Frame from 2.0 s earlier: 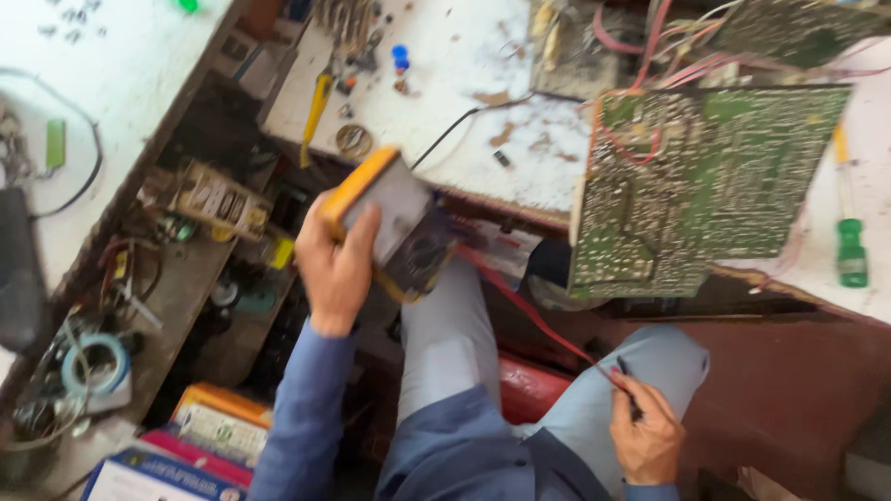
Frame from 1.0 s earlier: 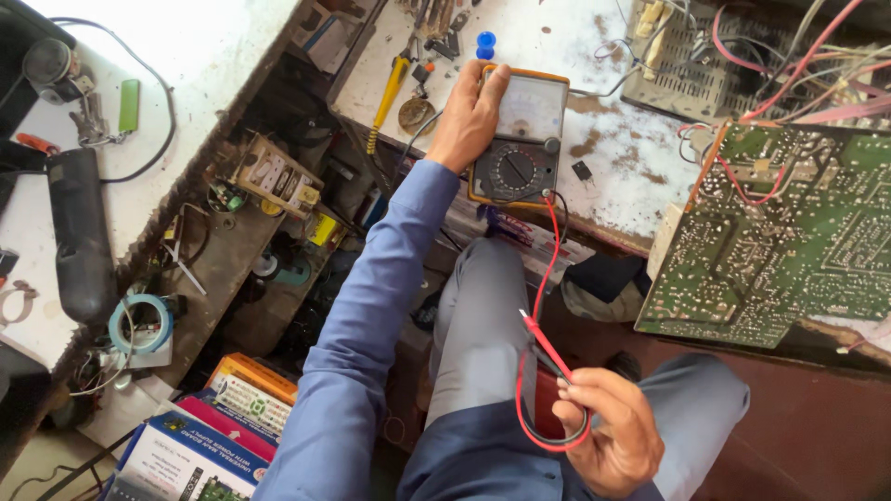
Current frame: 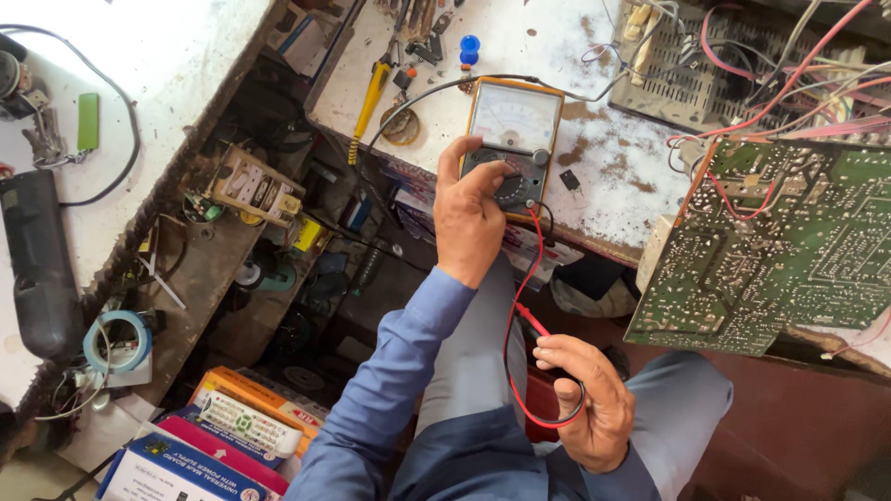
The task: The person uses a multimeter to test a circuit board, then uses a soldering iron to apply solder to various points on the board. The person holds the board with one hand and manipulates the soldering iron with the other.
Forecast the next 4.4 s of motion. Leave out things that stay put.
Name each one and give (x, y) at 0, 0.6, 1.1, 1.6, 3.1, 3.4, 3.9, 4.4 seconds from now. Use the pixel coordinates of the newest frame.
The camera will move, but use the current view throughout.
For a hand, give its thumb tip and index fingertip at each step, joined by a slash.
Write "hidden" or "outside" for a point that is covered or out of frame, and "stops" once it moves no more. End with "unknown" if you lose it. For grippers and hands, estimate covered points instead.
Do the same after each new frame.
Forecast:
yellow-edged analog multimeter: (511, 147) (513, 153) (509, 145) (508, 138) (507, 115) stops
red test probe: (535, 324) (530, 229) (548, 253) (695, 366) (680, 392) (568, 403) (523, 400) (789, 453)
black test probe: hidden hidden hidden (649, 380) (267, 263) (417, 298) (486, 436) (133, 367)
left hand: (487, 189)/(505, 168) (500, 183)/(513, 176) (500, 167)/(504, 161) (506, 214)/(529, 183) (283, 236)/(291, 209) (406, 305)/(427, 269) (522, 446)/(482, 393) (141, 299)/(177, 277)
right hand: (555, 380)/(548, 350) (517, 230)/(547, 189) (561, 275)/(571, 252) (668, 422)/(678, 408) (637, 371)/(657, 367) (566, 406)/(577, 373) (525, 411)/(533, 387) (783, 457)/(797, 438)

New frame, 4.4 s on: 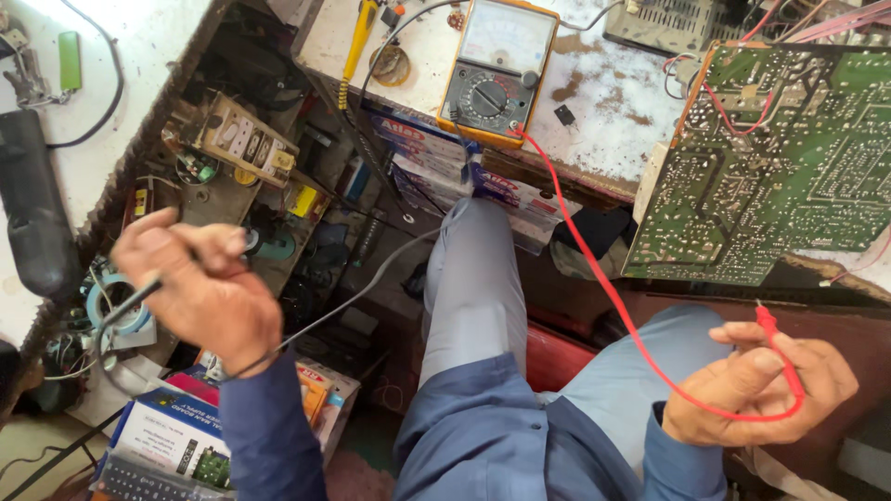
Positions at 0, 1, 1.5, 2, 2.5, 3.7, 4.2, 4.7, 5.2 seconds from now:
red test probe: (780, 348) (597, 133) (597, 141) (595, 159) (591, 161) (599, 162) (585, 157) (596, 157) (593, 158)
black test probe: (139, 296) (473, 141) (504, 146) (526, 139) stops
left hand: (141, 230)/(175, 212) (499, 112)/(493, 96) (526, 135)/(525, 125) (524, 147)/(551, 125) (525, 143)/(554, 128) (518, 151)/(553, 124) stops
right hand: (773, 350)/(788, 335) (574, 139)/(580, 116) (571, 144)/(581, 129) (584, 152)/(593, 132) (580, 150)/(586, 138) (586, 149)/(585, 149) (574, 146)/(577, 146) stops

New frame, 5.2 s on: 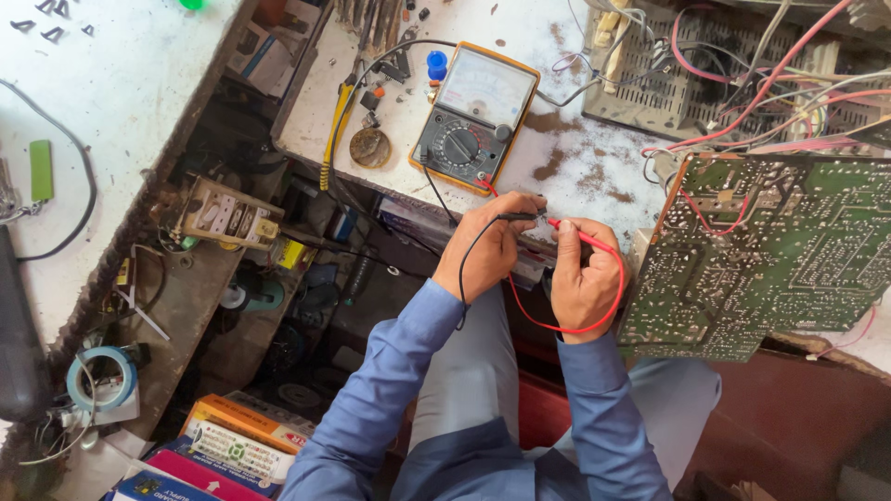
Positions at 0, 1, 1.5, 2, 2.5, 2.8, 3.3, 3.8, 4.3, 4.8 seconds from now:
red test probe: (581, 237) (578, 238) (555, 220) (444, 132) (490, 319) hidden hidden hidden hidden hidden
black test probe: (517, 217) (519, 216) (456, 281) (418, 312) (452, 337) hidden hidden hidden hidden hidden
yellow soldering iron: (341, 111) (341, 111) (341, 111) (341, 111) (341, 111) (341, 111) (341, 111) (334, 115) (336, 114) (301, 151)
left hand: (502, 225)/(541, 205) (515, 222)/(537, 205) (477, 259)/(484, 240) (409, 321)/(427, 300) (430, 325)/(445, 309) (372, 318)/(383, 292) (345, 199)/(339, 182) (331, 153)/(316, 151) (322, 152)/(315, 147) (298, 202)/(294, 203)
right hand: (568, 225)/(566, 224) (564, 226)/(564, 224) (533, 214)/(543, 194) (427, 129)/(431, 111) (482, 337)/(480, 304) (447, 362)/(435, 306) (553, 400)/(545, 383) (543, 405)/(544, 393) (481, 396)/(483, 383) (476, 390)/(475, 368)

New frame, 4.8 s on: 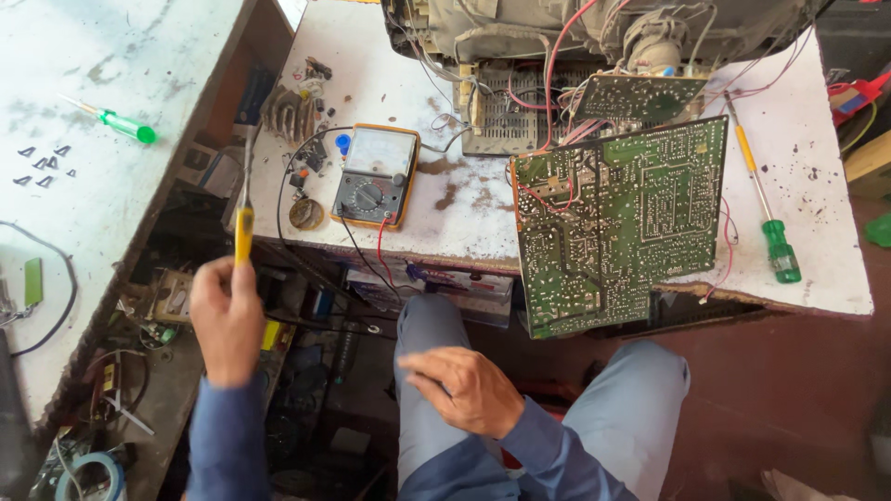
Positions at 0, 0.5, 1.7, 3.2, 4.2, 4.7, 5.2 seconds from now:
yellow soldering iron: (244, 230) (487, 317) (746, 368) (686, 276) (589, 292) stops
short red wire: (551, 205) (551, 205) (564, 197) (532, 193) (487, 209) (486, 209) (470, 215)
left hand: (243, 267)/(243, 269) (509, 406)/(507, 382) (562, 214)/(556, 203) (527, 213)/(517, 205) (498, 205)/(500, 200) (494, 201)/(495, 201) (472, 205)/(472, 206)
right hand: (410, 381)/(403, 362) (476, 343)/(489, 324) (749, 361)/(747, 334) (704, 272)/(687, 262) (585, 291)/(592, 269) (599, 290)/(603, 271) (598, 288)/(599, 269)

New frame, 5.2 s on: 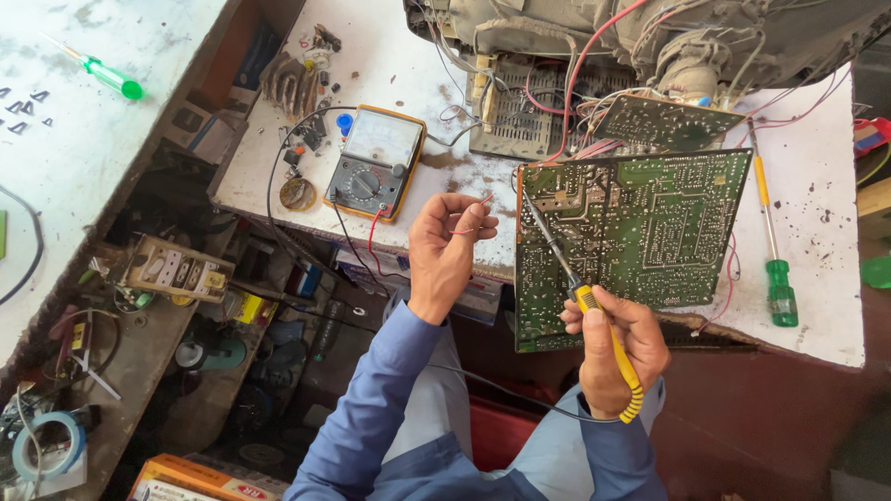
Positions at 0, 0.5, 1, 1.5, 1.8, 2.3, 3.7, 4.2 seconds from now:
yellow soldering iron: (590, 309) (600, 305) (606, 303) (606, 304) (675, 331) (771, 389) (758, 385) (725, 394)
short red wire: (473, 217) (472, 216) (471, 217) (470, 217) (462, 220) (461, 220) (451, 199) (453, 186)
large green circuit board: (628, 248) (628, 248) (628, 248) (628, 248) (628, 248) (628, 248) (628, 248) (639, 228)
left hand: (476, 208)/(477, 208) (473, 209)/(475, 208) (470, 212)/(471, 213) (471, 213)/(472, 214) (468, 214)/(467, 215) (463, 215)/(461, 212) (434, 187)/(446, 143) (515, 209)/(535, 196)
right hand: (597, 311)/(600, 291) (612, 308)/(610, 287) (623, 304)/(611, 287) (625, 304)/(614, 289) (706, 332)/(687, 317) (805, 403)/(777, 374) (780, 401)/(763, 384) (764, 424)/(727, 385)

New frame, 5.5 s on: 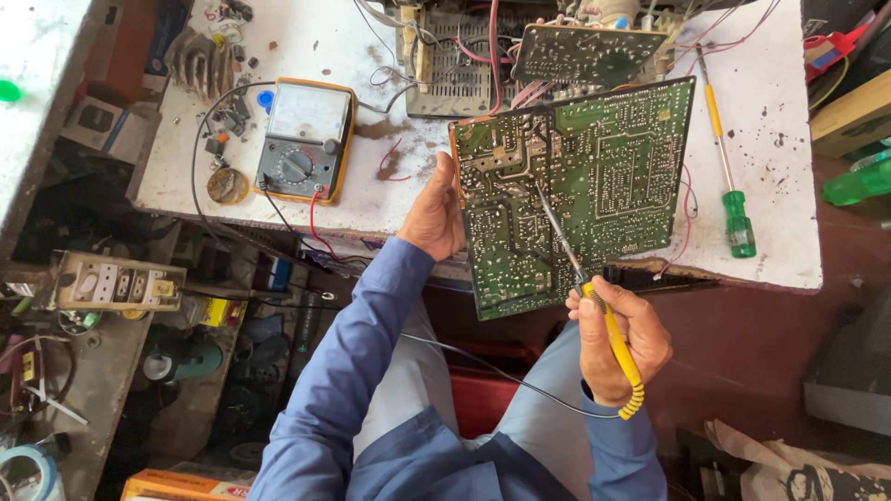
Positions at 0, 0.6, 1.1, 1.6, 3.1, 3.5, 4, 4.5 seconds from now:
right hand: (590, 302)/(600, 283) (594, 302)/(603, 282) (594, 301)/(601, 282) (591, 301)/(595, 284) (589, 297)/(599, 277) (574, 298)/(587, 280) stops

